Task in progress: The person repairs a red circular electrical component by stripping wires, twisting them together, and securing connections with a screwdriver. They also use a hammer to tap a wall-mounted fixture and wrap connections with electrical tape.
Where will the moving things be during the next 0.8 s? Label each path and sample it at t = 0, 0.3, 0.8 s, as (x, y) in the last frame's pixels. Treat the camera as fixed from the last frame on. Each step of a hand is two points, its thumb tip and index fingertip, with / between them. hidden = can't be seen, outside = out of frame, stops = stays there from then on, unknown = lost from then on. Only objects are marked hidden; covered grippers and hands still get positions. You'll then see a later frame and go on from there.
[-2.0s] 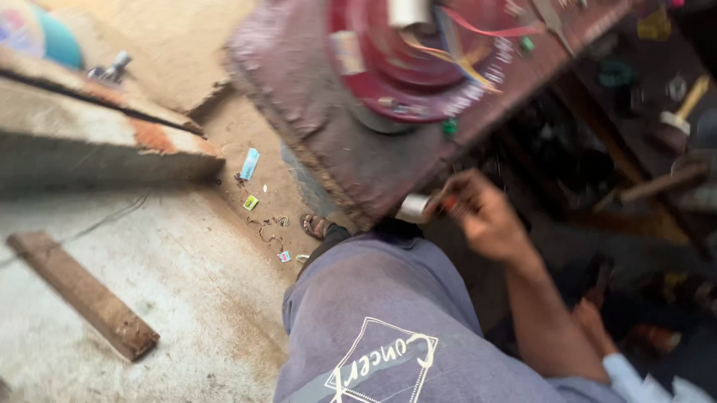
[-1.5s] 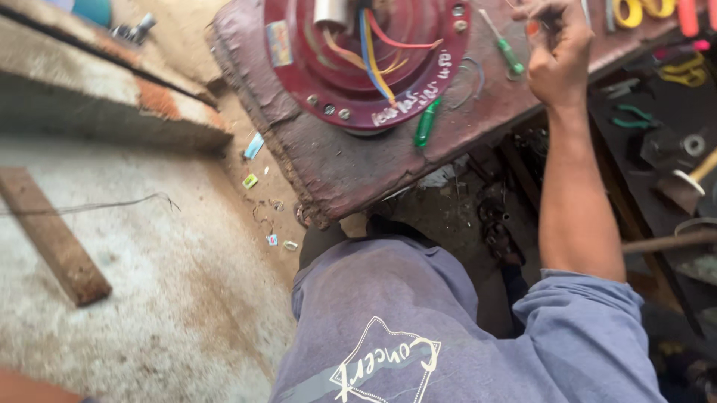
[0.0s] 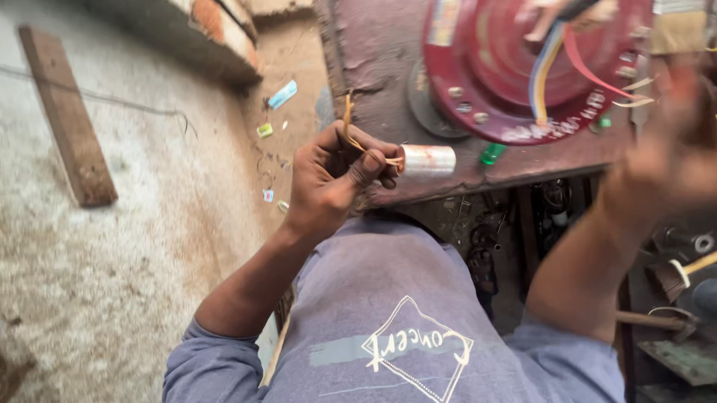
silver capacitor with yellow leads: (427, 161) (353, 172) (221, 179)
left hand: (376, 157)/(380, 152) (343, 186)/(332, 174) (269, 197)/(249, 181)
right hand: (667, 76)/(670, 47) (396, 205)/(407, 180) (276, 174)/(273, 161)

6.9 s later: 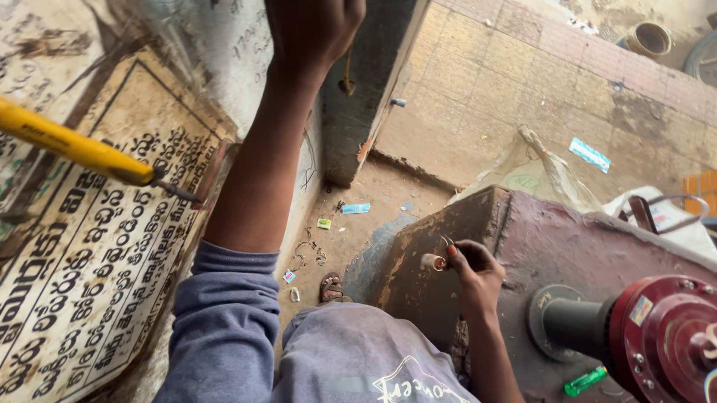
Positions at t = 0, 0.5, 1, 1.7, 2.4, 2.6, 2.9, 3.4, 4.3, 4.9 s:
silver capacitor with yellow leads: (434, 263) (428, 295) (446, 336) hidden hidden hidden hidden hidden hidden hidden
right hand: (454, 248)/(455, 242) (445, 288)/(442, 280) (458, 336)/(451, 324) outside outside outside outside outside outside outside

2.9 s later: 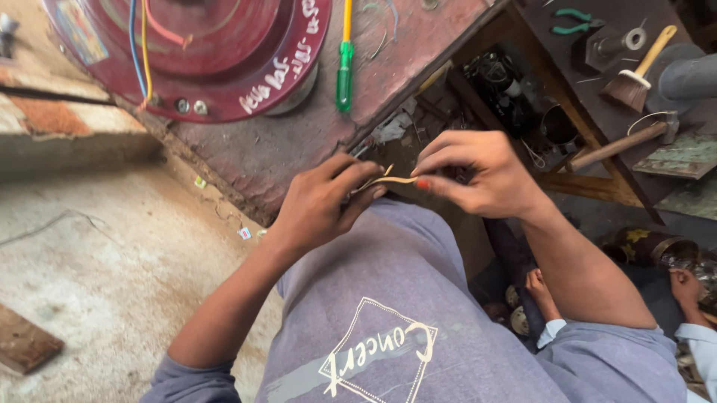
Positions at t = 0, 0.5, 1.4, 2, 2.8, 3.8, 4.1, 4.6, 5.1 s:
silver capacitor with yellow leads: hidden hidden hidden hidden hidden (364, 19) (311, 12) (297, 13) (301, 2)
left hand: (379, 191)/(376, 175) (351, 168)/(355, 158) (367, 162)/(367, 168) (363, 192)/(377, 194) (371, 202)/(335, 129) outside (289, 30)/outside (302, 50)/outside (311, 57)/outside
right hand: (422, 187)/(420, 172) (408, 163)/(413, 154) (424, 175)/(414, 174) (422, 155)/(428, 151) (360, 231)/(346, 200) (391, 79)/(398, 16) (319, 51)/outside (307, 61)/(322, 31) outside

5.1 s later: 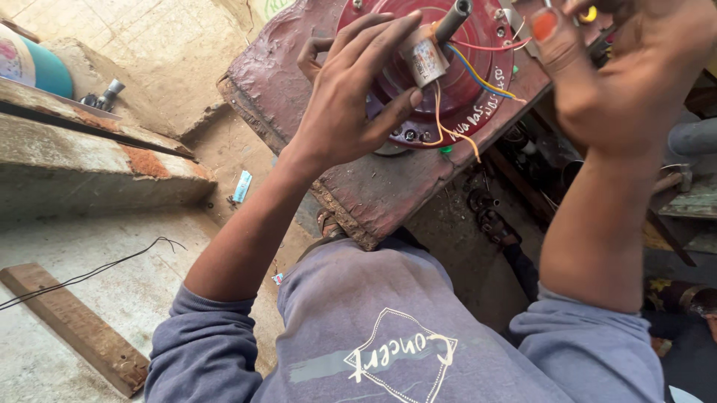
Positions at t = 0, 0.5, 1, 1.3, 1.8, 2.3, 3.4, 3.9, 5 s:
silver capacitor with yellow leads: (423, 58) (423, 55) (430, 44) (418, 44) stops
left hand: (417, 98)/(409, 13) (422, 90)/(418, 12) (412, 71)/(412, 50) (405, 79)/(394, 23) (390, 94)/(400, 73) (489, 94)/(491, 83) (503, 91)/(496, 83) (500, 96)/(508, 84) (412, 58)/(414, 43)
right hand: (518, 42)/(525, 16) (448, 78)/(476, 9) (451, 71)/(485, 35) (508, 58)/(533, 16) (483, 112)/(509, 93) (523, 98)/(535, 86) (552, 100)/(544, 106) (539, 93)/(541, 90) (556, 93)/(563, 85)

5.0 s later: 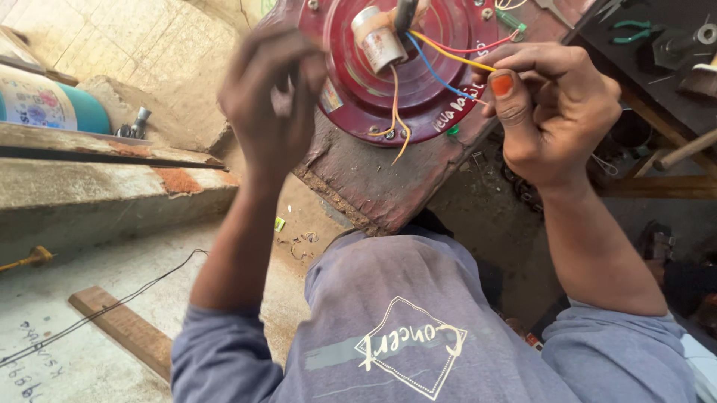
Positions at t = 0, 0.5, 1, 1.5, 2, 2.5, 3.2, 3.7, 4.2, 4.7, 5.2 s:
left hand: (335, 59)/(334, 42) (412, 101)/(413, 76) (438, 101)/(452, 85) (450, 61)/(452, 46) unknown
right hand: (498, 70)/(509, 59) (475, 97)/(481, 85) (489, 66)/(512, 22) (509, 43)/(545, 5) (492, 71)/(501, 67) unknown

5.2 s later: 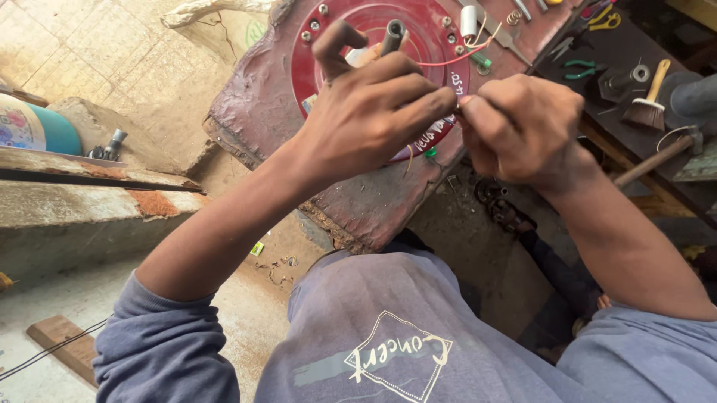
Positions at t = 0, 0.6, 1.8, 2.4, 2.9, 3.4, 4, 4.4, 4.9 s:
left hand: (431, 109)/(448, 94) (427, 121)/(445, 101) (399, 121)/(406, 100) (418, 132)/(424, 103) (419, 133)/(421, 114) (414, 134)/(425, 113) (421, 140)/(433, 119) (420, 139)/(428, 119) (421, 141)/(438, 118)
right hand: (469, 104)/(473, 97) (461, 109)/(465, 103) (451, 111)/(470, 103) (431, 126)/(447, 120) (440, 113)/(451, 106) (449, 114)/(456, 107) (459, 122)/(453, 124) (445, 118)/(451, 115) (459, 118)/(469, 106)

